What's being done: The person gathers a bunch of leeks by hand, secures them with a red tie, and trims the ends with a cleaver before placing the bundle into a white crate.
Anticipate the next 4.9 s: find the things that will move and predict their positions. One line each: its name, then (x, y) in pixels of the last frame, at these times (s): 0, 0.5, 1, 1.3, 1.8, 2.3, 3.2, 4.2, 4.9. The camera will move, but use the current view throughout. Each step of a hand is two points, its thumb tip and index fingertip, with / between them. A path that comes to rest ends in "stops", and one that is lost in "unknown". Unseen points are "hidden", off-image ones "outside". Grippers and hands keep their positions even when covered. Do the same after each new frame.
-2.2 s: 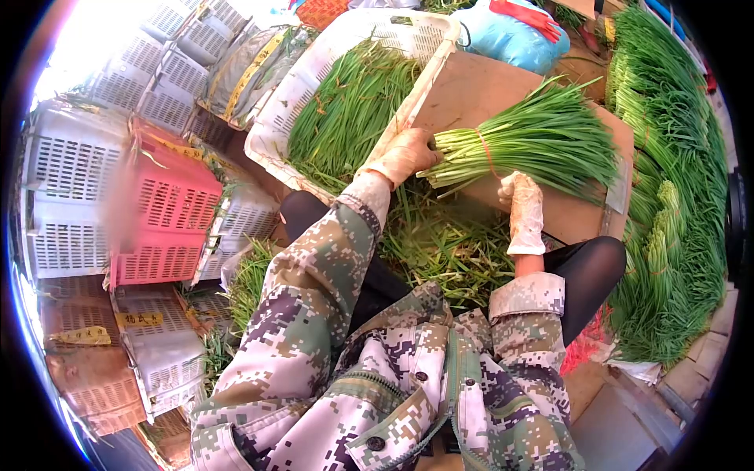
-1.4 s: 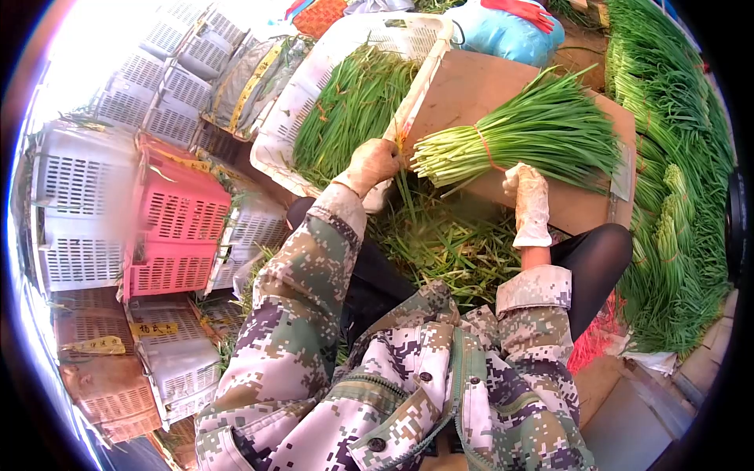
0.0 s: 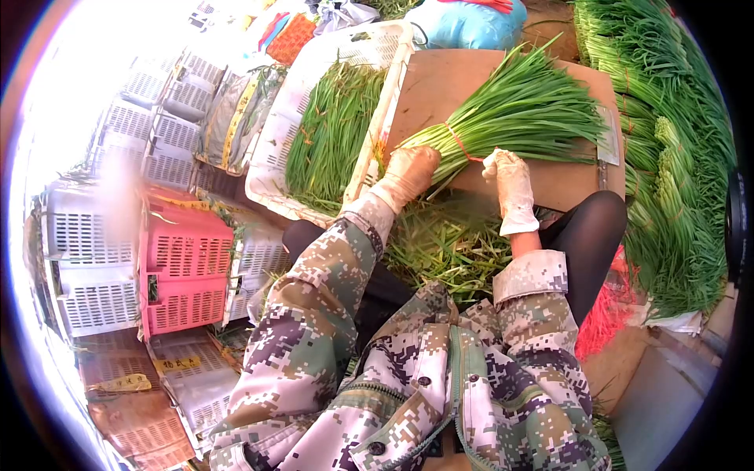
bunch of green leeks: (501, 119) (506, 123) (510, 114) (504, 114) (495, 117) (493, 96) (490, 116) (513, 116) (425, 74)
red tie: (459, 142) (461, 144) (462, 138) (461, 141) (455, 142) (452, 143) (448, 144) (454, 154) (428, 208)
left hand: (422, 166)/(425, 165) (380, 176)/(365, 171) (462, 152)/(446, 109) (468, 152)/(438, 109) (454, 147)/(440, 115) (454, 136)/(460, 128) (453, 148)/(433, 133) (493, 139)/(478, 120) (417, 118)/(402, 81)
right hand: (497, 145)/(491, 156) (499, 147)/(491, 157) (475, 169)/(478, 170) (474, 165)/(475, 175) (478, 148)/(470, 150) (427, 118)/(427, 117) (451, 165)/(450, 166) (486, 136)/(501, 149) (430, 146)/(450, 121)

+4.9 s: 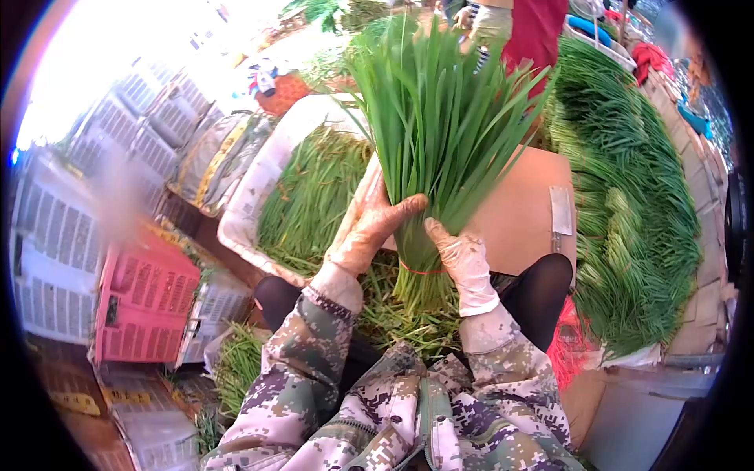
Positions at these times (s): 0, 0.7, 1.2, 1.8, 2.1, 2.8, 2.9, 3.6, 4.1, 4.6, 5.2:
bunch of green leeks: (434, 159) (362, 206) (328, 180) (333, 167) (325, 157) (323, 159) (322, 156) (302, 172) (295, 173) (310, 178) (301, 191)
red tie: (421, 271) (381, 284) (353, 270) hidden hidden hidden hidden hidden hidden hidden hidden
left hand: (424, 195)/(408, 160) (337, 204)/(341, 198) (322, 201)/(317, 193) (335, 215)/(325, 199) (331, 216)/(320, 199) (328, 212)/(315, 198) (325, 211)/(313, 196) (331, 213)/(314, 195) (334, 217)/(328, 200) (327, 219)/(325, 200) (316, 221)/(324, 206)
right hand: (428, 219)/(444, 199) (407, 215)/(422, 215) (458, 235)/(468, 213) (337, 236)/(353, 215) (341, 236)/(352, 215) (363, 112)/(357, 100) (242, 113)/(226, 106) (262, 102)/(262, 96) (222, 93)/(227, 93) (263, 114)/(244, 99) (255, 99)/(250, 94)

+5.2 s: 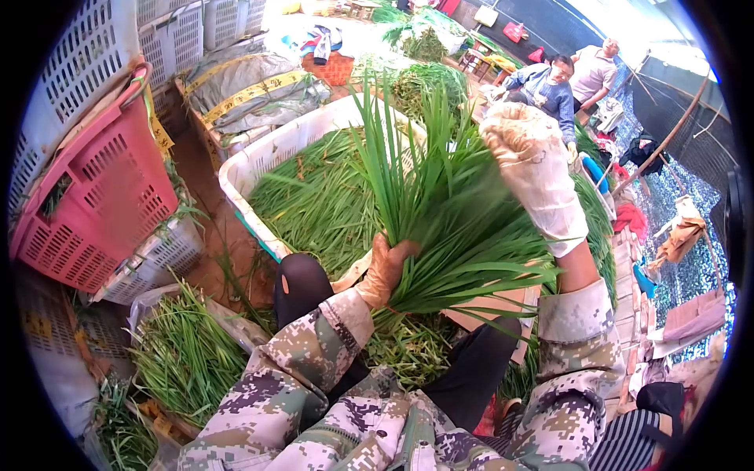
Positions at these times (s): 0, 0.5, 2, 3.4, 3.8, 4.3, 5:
bunch of green leeks: (448, 218) (448, 218) (434, 231) stops
left hand: (413, 242)/(422, 232) (410, 240)/(416, 230) (406, 239)/(406, 238) (402, 241)/(398, 228) (403, 243)/(396, 227) (404, 238)/(396, 231) (400, 242)/(401, 227)
right hand: (496, 128)/(495, 119) (493, 277)/(476, 244) (484, 185)/(493, 149) (474, 187)/(478, 176) (476, 187)/(479, 180) (479, 184)/(486, 172) (544, 161)/(533, 160)

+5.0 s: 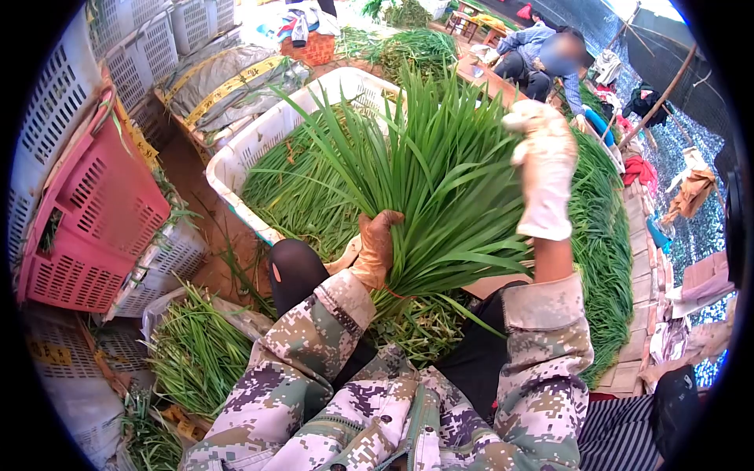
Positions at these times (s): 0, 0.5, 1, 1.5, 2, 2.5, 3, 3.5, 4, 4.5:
bunch of green leeks: (426, 198) (429, 195) (433, 188) (416, 181) (447, 187) (437, 192) (465, 197) (543, 157) (537, 170) (552, 177)
red tie: (401, 297) (393, 292) (396, 289) (394, 283) hidden hidden hidden hidden hidden (513, 212)
left hand: (392, 213)/(392, 197) (393, 210)/(389, 198) (392, 206)/(395, 201) (382, 205)/(378, 193) (415, 229)/(409, 205) (419, 239)/(408, 212) (448, 235)/(438, 197) (561, 200)/(538, 140) (561, 180)/(555, 151) (596, 123)/(590, 114)
right hand: (535, 107)/(522, 108) (580, 167)/(575, 154) (587, 231)/(582, 230) (416, 310)/(434, 263) (424, 257)/(434, 243) (424, 268)/(437, 253) (447, 259)/(452, 243) (514, 222)/(524, 201) (519, 216)/(519, 200) (570, 166)/(570, 159)

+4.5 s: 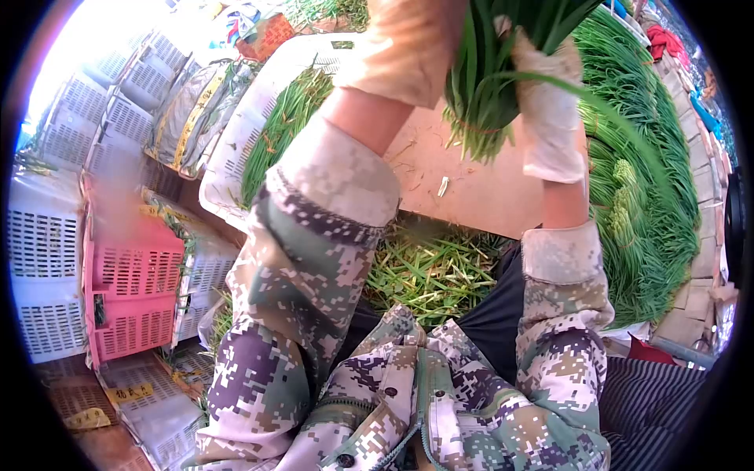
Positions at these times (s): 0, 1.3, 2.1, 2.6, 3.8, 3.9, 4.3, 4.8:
bunch of green leeks: (489, 59) (416, 142) (409, 154) (388, 117) (360, 187) (358, 187) (358, 181) (356, 181)
red tie: (477, 125) (472, 153) hidden hidden hidden hidden hidden hidden
metal cleaver: hidden (578, 182) (580, 177) (620, 114) (478, 163) stops
left hand: outside (306, 178)/(306, 175) (485, 179)/(505, 132) (476, 138)/(487, 107) (460, 188)/(454, 166) (459, 188)/(453, 167) (450, 197)/(443, 156) (451, 193)/(446, 165)
right hand: (514, 31)/(517, 22) (575, 166)/(581, 171) (577, 200)/(581, 201) (614, 146)/(607, 147) (486, 195)/(489, 202) stops

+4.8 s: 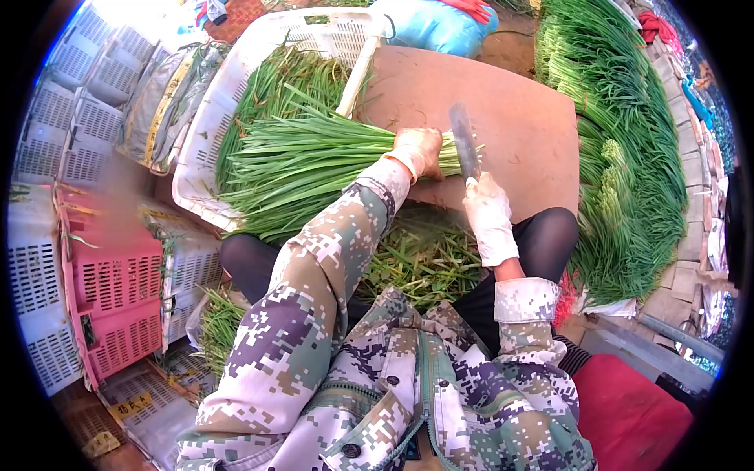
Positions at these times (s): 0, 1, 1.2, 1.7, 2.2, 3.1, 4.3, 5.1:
bunch of green leeks: (336, 162) (338, 163) (339, 164) (343, 169) (343, 165) (334, 168) (321, 166) (329, 176)
metal cleaver: (464, 142) (461, 149) (450, 123) (457, 140) (463, 156) (449, 138) (445, 152) (492, 119)
left hand: (438, 174)/(431, 144) (438, 173)/(431, 147) (440, 169)/(434, 145) (439, 169)/(436, 149) (443, 173)/(437, 158) (441, 175)/(432, 149) (430, 187)/(422, 162) (406, 212)/(430, 144)
right hand: (472, 177)/(477, 183) (464, 182)/(472, 187) (458, 164)/(459, 165) (463, 176)/(468, 179) (462, 189)/(467, 190) (458, 175)/(457, 178) (457, 175)/(456, 177) (509, 146)/(510, 147)

